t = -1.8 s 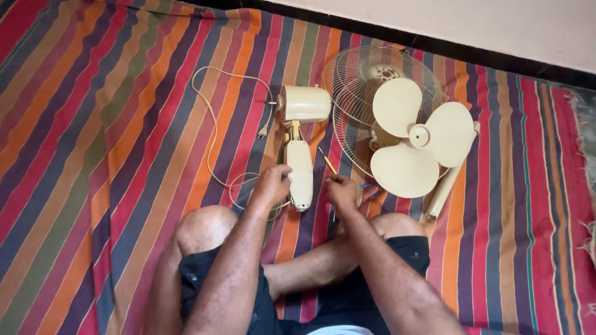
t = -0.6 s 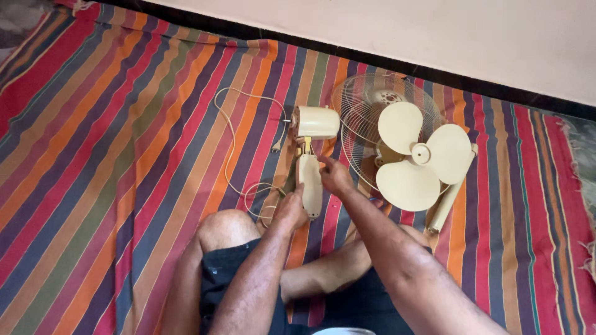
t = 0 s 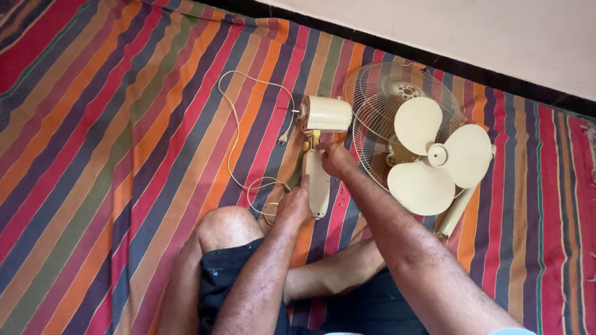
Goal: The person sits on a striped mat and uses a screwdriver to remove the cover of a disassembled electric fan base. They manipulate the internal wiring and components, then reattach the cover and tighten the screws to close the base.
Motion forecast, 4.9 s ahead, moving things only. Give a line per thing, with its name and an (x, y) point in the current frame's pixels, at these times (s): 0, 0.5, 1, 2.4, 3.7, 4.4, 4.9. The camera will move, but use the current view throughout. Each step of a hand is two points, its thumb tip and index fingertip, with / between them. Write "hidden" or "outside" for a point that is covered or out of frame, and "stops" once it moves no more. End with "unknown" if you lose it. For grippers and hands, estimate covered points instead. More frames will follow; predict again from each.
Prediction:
cream oval cover plate: (318, 183) (317, 186) (317, 185) (323, 177) (377, 188) (374, 184) (377, 197)
small green screwdriver: hidden hidden hidden hidden (383, 269) (387, 264) (389, 248)
left hand: (305, 207)/(304, 175) (302, 208)/(302, 178) (313, 204)/(304, 180) (318, 190)/(317, 187) (356, 195)/(355, 179) (360, 199)/(357, 181) (363, 198)/(365, 185)
right hand: (325, 154)/(317, 148) (321, 151)/(318, 147) (322, 149)/(319, 149) (332, 139)/(327, 140) (376, 228)/(373, 215) (387, 217)/(375, 208) (389, 206)/(380, 198)

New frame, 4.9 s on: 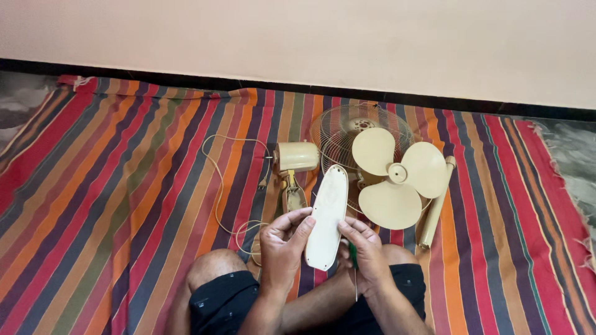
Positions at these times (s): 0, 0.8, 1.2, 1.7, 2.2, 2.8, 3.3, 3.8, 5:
cream fan motor and base housing: (293, 179) (293, 179) (293, 179) (293, 179) (293, 179) (293, 179) (293, 188) (293, 190) (297, 197)
cream oval cover plate: (327, 218) (318, 224) (314, 222) (317, 220) (314, 217) (324, 210) (328, 221) (320, 218) (320, 218)
small green screwdriver: (354, 262) (360, 254) (364, 255) (359, 223) (347, 227) hidden hidden hidden (343, 273)
left hand: (311, 220)/(313, 209) (295, 222)/(301, 212) (291, 219)/(296, 212) (293, 221)/(298, 213) (289, 221)/(293, 213) (314, 222)/(313, 211) (293, 222)/(280, 213) (298, 219)/(299, 213) (296, 196)/(298, 192)
right hand: (344, 224)/(338, 219) (357, 216)/(352, 217) (361, 215)/(356, 216) (344, 210)/(343, 197) (334, 220)/(331, 204) (335, 206)/(334, 211) (336, 210)/(338, 204) (313, 223)/(310, 232) (314, 241)/(313, 246)

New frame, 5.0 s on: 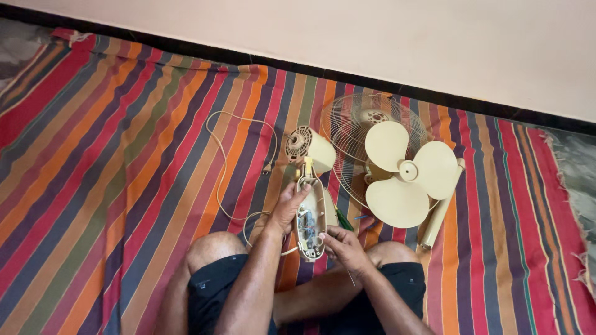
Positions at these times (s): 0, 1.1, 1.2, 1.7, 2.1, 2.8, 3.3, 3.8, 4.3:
cream fan motor and base housing: (308, 188) (334, 213) (335, 218) (349, 231) (336, 216) (302, 193) stops
small green screwdriver: (348, 270) (411, 276) (413, 281) (383, 279) hidden hidden hidden hidden hidden
left hand: (307, 187)/(309, 183) (333, 229)/(340, 190) (332, 231)/(342, 193) (344, 250)/(352, 202) (335, 235)/(348, 201) (303, 202)/(309, 191) (298, 198)/(298, 199) (294, 215)/(294, 196) (292, 229)/(288, 217)
right hand: (321, 235)/(319, 240) (386, 254)/(383, 235) (384, 259)/(385, 242) (360, 274)/(364, 252) (342, 242)/(335, 230) (312, 217)/(308, 216) (308, 210)/(308, 214) (311, 211)/(311, 211) (310, 232)/(316, 230)

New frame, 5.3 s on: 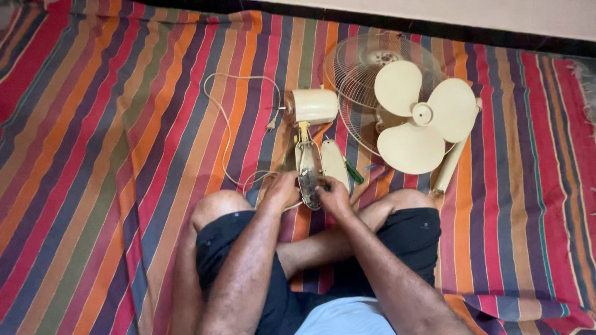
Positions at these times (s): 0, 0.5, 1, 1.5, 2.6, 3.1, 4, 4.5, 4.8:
small green screwdriver: (325, 186) (318, 175) (316, 179) hidden hidden hidden (345, 160) (343, 178) (330, 172)
left hand: (299, 187)/(299, 179) (294, 181)/(298, 171) (293, 178)/(298, 170) (293, 175)/(296, 170) (289, 180)/(295, 159) (290, 180)/(294, 161) (295, 182)/(298, 174) (299, 190)/(302, 186) (298, 182)/(301, 170)
right hand: (316, 186)/(318, 177) (309, 174)/(309, 169) (307, 176)/(308, 172) (299, 175)/(300, 172) (311, 167)/(306, 150) (308, 162)/(306, 154) (334, 158)/(334, 154) (354, 167)/(354, 161) (341, 170)/(343, 163)

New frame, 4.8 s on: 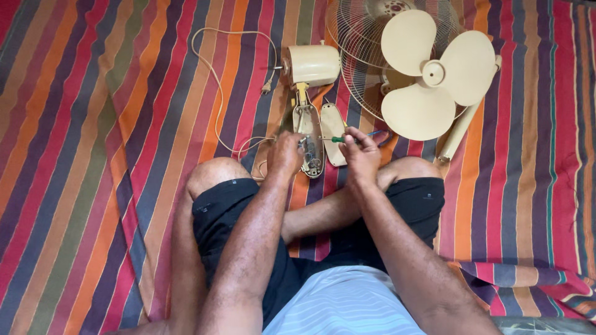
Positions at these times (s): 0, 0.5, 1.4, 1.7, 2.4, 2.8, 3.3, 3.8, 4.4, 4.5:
small green screwdriver: (336, 140) (326, 145) (329, 152) (328, 154) (326, 151) (326, 152) (328, 155) stops
left hand: (302, 151)/(304, 137) (303, 147)/(304, 134) (305, 149)/(304, 141) (306, 148)/(303, 138) (305, 144)/(303, 140) (306, 144)/(304, 139) (307, 143)/(305, 138) (310, 154)/(309, 149) (309, 150)/(308, 144) (310, 151)/(309, 144)
right hand: (349, 137)/(351, 129) (330, 152)/(330, 143) (337, 161)/(338, 152) (335, 162)/(336, 154) (332, 158)/(333, 151) (332, 159)/(331, 152) (336, 164)/(337, 155) stops

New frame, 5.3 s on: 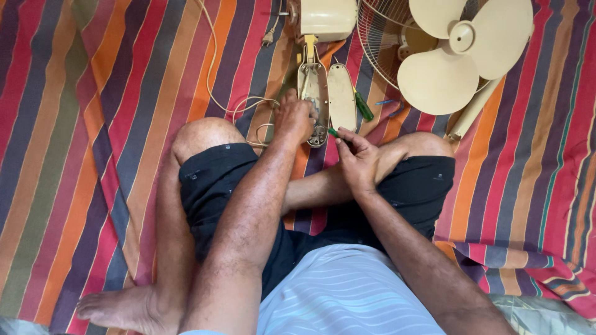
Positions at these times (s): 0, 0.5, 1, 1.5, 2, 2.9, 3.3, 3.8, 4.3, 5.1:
small green screwdriver: (332, 132) (332, 132) (328, 133) (332, 123) (327, 121) (326, 118) (321, 117) (323, 116) (320, 116) (341, 123)
left hand: (311, 123)/(313, 118) (300, 120)/(304, 113) (302, 123)/(308, 119) (302, 111)/(305, 101) (298, 115)/(310, 101) (306, 112)/(305, 106) (304, 109)/(303, 105) (299, 113)/(303, 105) (297, 117)/(300, 102) (298, 112)/(300, 110)
right hand: (339, 139)/(339, 131) (340, 139)/(341, 132) (335, 140)/(336, 132) (339, 133)/(341, 123) (333, 129)/(335, 120) (332, 127)/(334, 117) (329, 127)/(330, 119) (330, 126)/(332, 118) (329, 127)/(330, 119) (353, 125)/(354, 118)

